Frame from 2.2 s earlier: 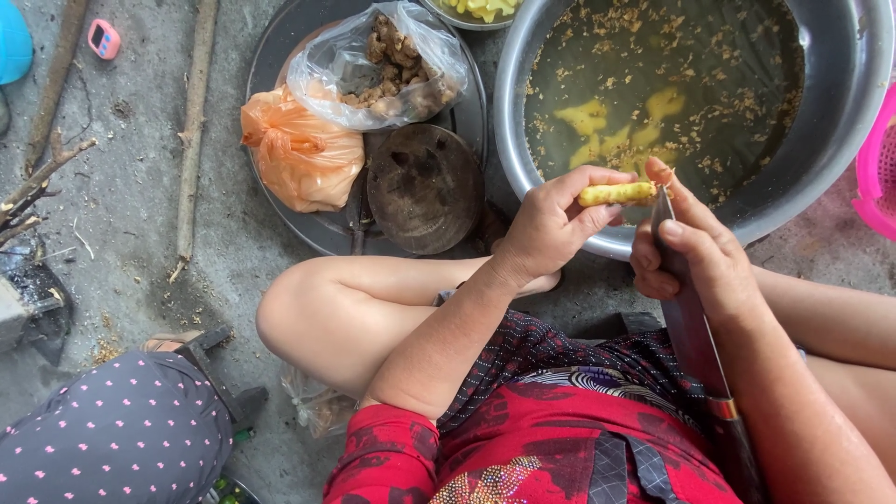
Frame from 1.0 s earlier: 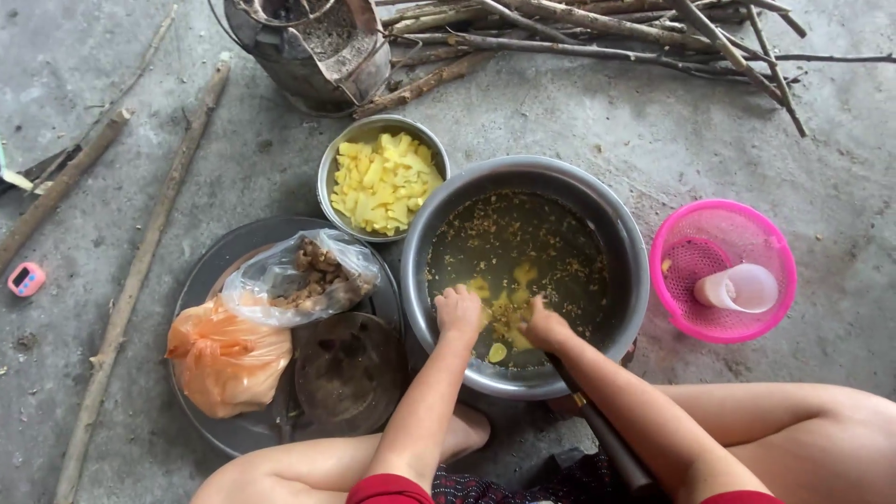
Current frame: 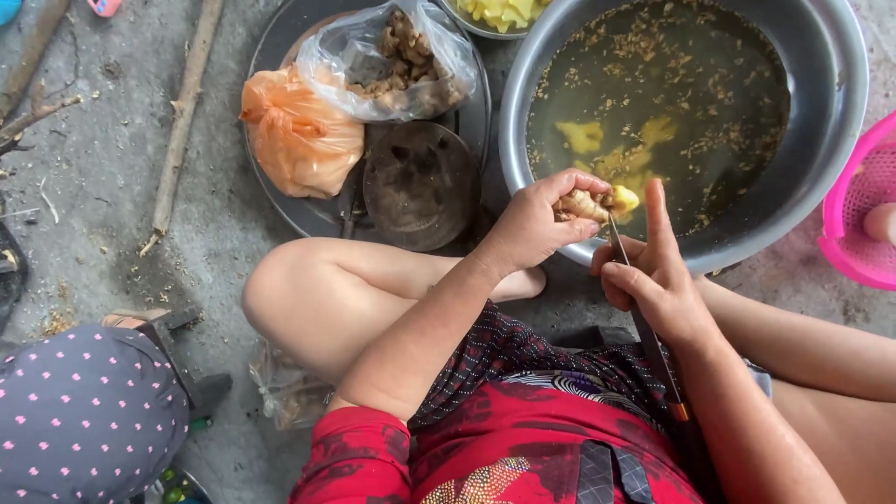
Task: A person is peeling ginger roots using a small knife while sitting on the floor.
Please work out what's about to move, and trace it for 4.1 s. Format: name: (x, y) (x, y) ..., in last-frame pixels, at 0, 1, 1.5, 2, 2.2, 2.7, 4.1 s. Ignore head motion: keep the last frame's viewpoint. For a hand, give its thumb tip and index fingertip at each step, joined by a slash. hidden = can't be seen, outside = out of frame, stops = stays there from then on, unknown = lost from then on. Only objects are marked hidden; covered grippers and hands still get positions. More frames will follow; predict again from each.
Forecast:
knife with dark handle: (659, 364) (672, 360) (674, 358) (672, 355) (682, 352) (664, 358) (657, 356)
left hand: (600, 229)/(603, 184) (597, 224)/(598, 190) (591, 215)/(597, 191) (602, 226)/(597, 188) (598, 227)/(591, 188) (591, 226)/(590, 193) (584, 210)/(606, 164)
right hand: (612, 267)/(656, 179) (626, 265)/(622, 204) (632, 259)/(632, 194) (629, 256)/(641, 177) (646, 250)/(644, 180) (610, 260)/(633, 177) (601, 264)/(602, 206)

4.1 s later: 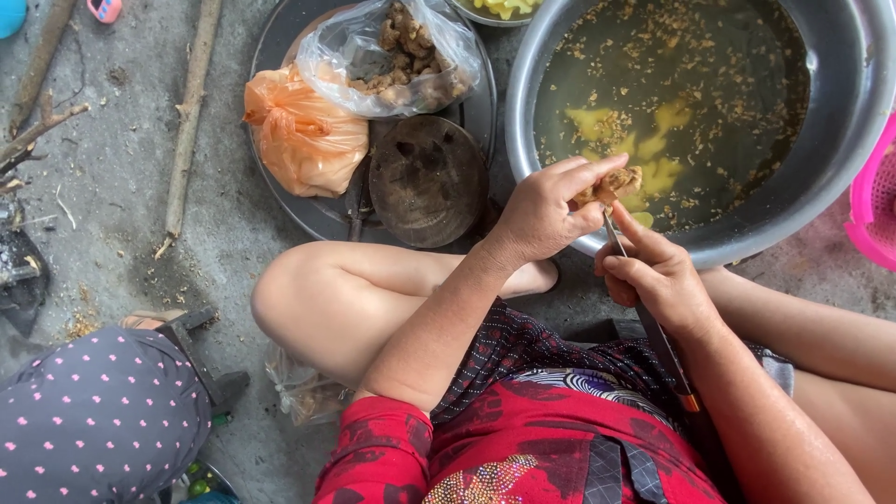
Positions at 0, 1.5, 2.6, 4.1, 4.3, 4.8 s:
partly peeled knobby ginger root: (606, 186) (631, 199) (623, 181) (625, 186) stops
left hand: (598, 207)/(622, 160) (613, 205)/(645, 173) (618, 196)/(627, 152) (614, 189)/(632, 155) (614, 188)/(633, 156) (617, 190)/(640, 160)
right hand: (613, 263)/(616, 202) (622, 265)/(620, 215) (625, 259)/(632, 194) (638, 255)/(638, 201) (633, 256)/(636, 200) (629, 256)/(631, 200)

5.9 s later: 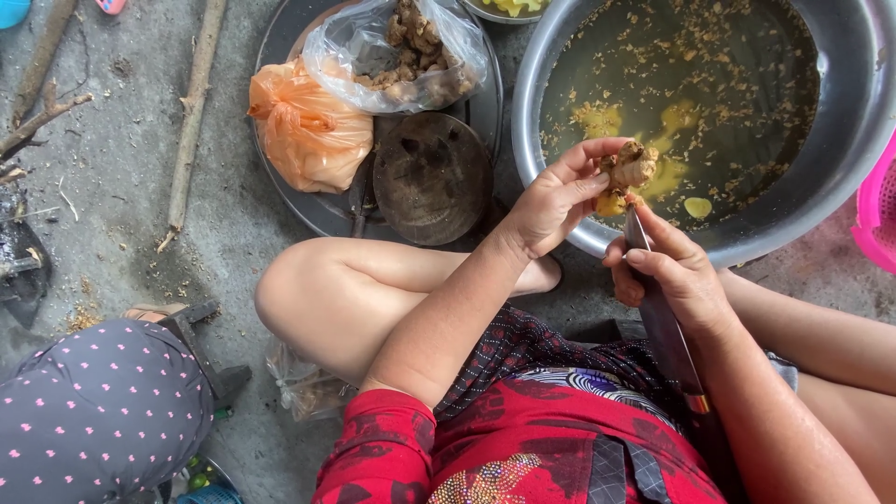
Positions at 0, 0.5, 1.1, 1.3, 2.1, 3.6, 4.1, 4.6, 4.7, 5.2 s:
knife with dark handle: (675, 356) (673, 356) (669, 362) (668, 362) (684, 349) (688, 309) (696, 331) (673, 367) (673, 367) (685, 372)
partly peeled knobby ginger root: (624, 172) (627, 173) (623, 185) (621, 187) (637, 169) hidden (623, 150) (623, 188) (621, 189) (621, 197)
left hand: (606, 172)/(623, 140) (615, 175)/(625, 138) (615, 184)/(630, 147) (617, 186)/(632, 150) (625, 216)/(623, 159) (600, 148)/(598, 142) (619, 166)/(615, 143) (619, 217)/(615, 184) (622, 215)/(617, 183) (628, 225)/(620, 191)
right hand: (637, 256)/(642, 201) (629, 258)/(633, 197) (615, 266)/(617, 205) (615, 266)/(615, 209) (649, 251)/(652, 193) (646, 198)/(673, 171) (650, 208)/(685, 166) (629, 263)/(666, 172) (629, 263)/(658, 173) (645, 272)/(665, 184)

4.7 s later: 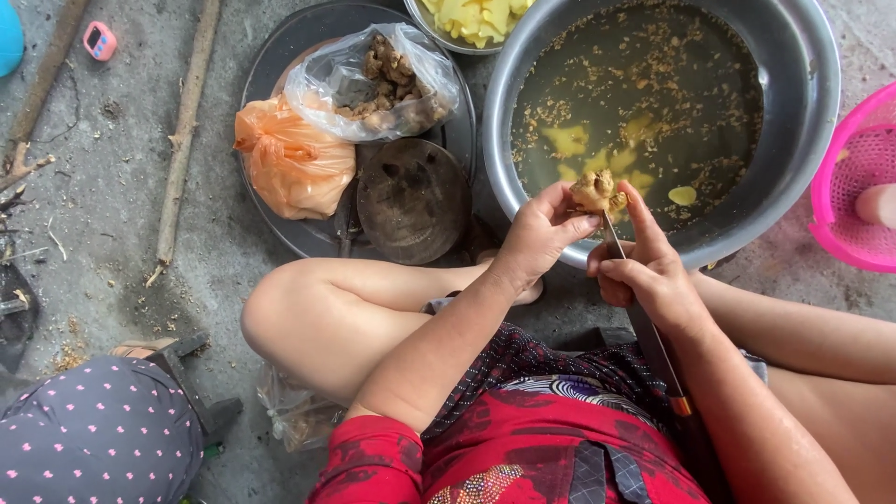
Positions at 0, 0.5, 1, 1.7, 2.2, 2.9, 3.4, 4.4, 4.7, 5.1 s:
knife with dark handle: (657, 360) (668, 364) (670, 364) (671, 365) (675, 362) (667, 369) (668, 362) (668, 364) stops
partly peeled knobby ginger root: (596, 195) (596, 202) (598, 211) (595, 225) (590, 229) (574, 211) (582, 210) (588, 226) stops
left hand: (599, 219)/(592, 189) (605, 227)/(595, 196) (607, 235)/(597, 201) (599, 235)/(603, 212) (574, 228)/(581, 219) (593, 228)/(583, 203) (591, 222)/(573, 197) (596, 243)/(580, 223) stops
right hand: (609, 263)/(628, 178) (624, 271)/(635, 188) (626, 269)/(633, 193) (624, 271)/(628, 193) (637, 264)/(634, 198) (599, 268)/(606, 198) (615, 267)/(623, 189) (617, 273)/(612, 196) stops

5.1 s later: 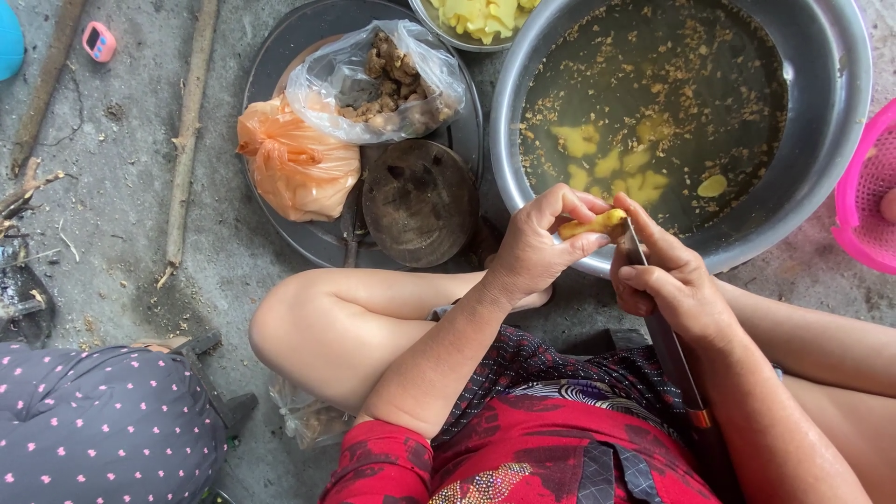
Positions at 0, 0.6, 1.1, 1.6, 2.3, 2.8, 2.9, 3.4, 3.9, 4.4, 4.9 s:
partly peeled knobby ginger root: (595, 225) (595, 223) (611, 210) (616, 208) (620, 208) (620, 205) (621, 205) (611, 206) (611, 207) (594, 211) (585, 208)
left hand: (607, 241)/(591, 225) (611, 237)/(604, 209) (605, 224)/(609, 206) (604, 220)/(608, 207) (602, 238)/(612, 194) (607, 231)/(605, 187) (608, 230)/(608, 187) (597, 228)/(597, 188) (587, 233)/(597, 193) (598, 231)/(599, 192) (592, 227)/(586, 178)
right hand: (629, 270)/(622, 194) (631, 271)/(621, 196) (622, 274)/(614, 198) (625, 275)/(618, 199) (615, 264)/(659, 172) (632, 255)/(653, 173) (625, 257)/(651, 172) (634, 259)/(643, 176) (645, 264)/(640, 180) (621, 268)/(622, 192) (623, 270)/(620, 209)

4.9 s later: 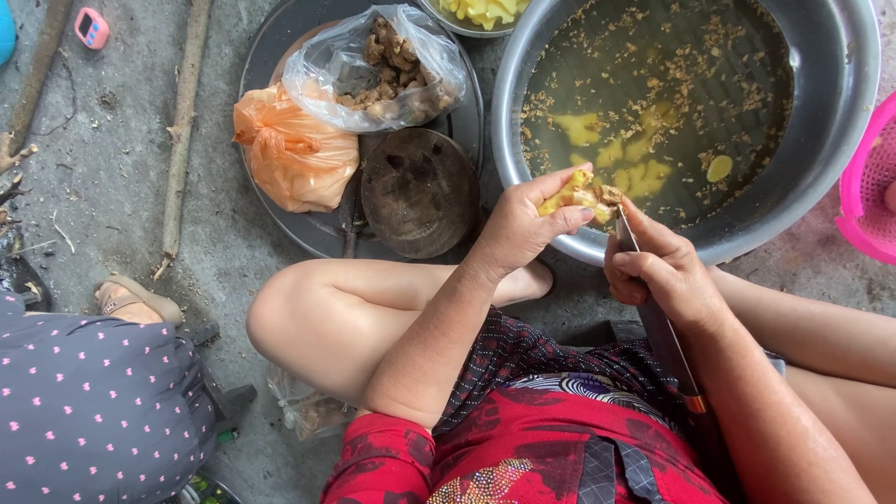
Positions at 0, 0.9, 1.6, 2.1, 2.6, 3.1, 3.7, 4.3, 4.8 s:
knife with dark handle: (669, 356) (669, 358) (671, 355) (669, 355) (669, 352) (687, 352) (679, 355) stops
partly peeled knobby ginger root: (584, 196) (580, 196) (580, 197) (579, 194) (608, 202) (606, 205) (608, 201) (601, 202) (595, 199)
left hand: (591, 215)/(585, 166) (583, 209)/(585, 161) (581, 212)/(584, 164) (581, 206)/(588, 165) (604, 211)/(596, 192) (599, 208)/(592, 195) (601, 210)/(598, 187) (596, 209)/(596, 182) (596, 202)/(592, 183)
right hand: (624, 259)/(620, 197) (619, 265)/(613, 207) (622, 262)/(606, 225) (621, 258)/(611, 203) (618, 251)/(639, 166) (639, 248)/(641, 175) (630, 253)/(638, 169) (635, 252)/(625, 173) (621, 259)/(617, 173)

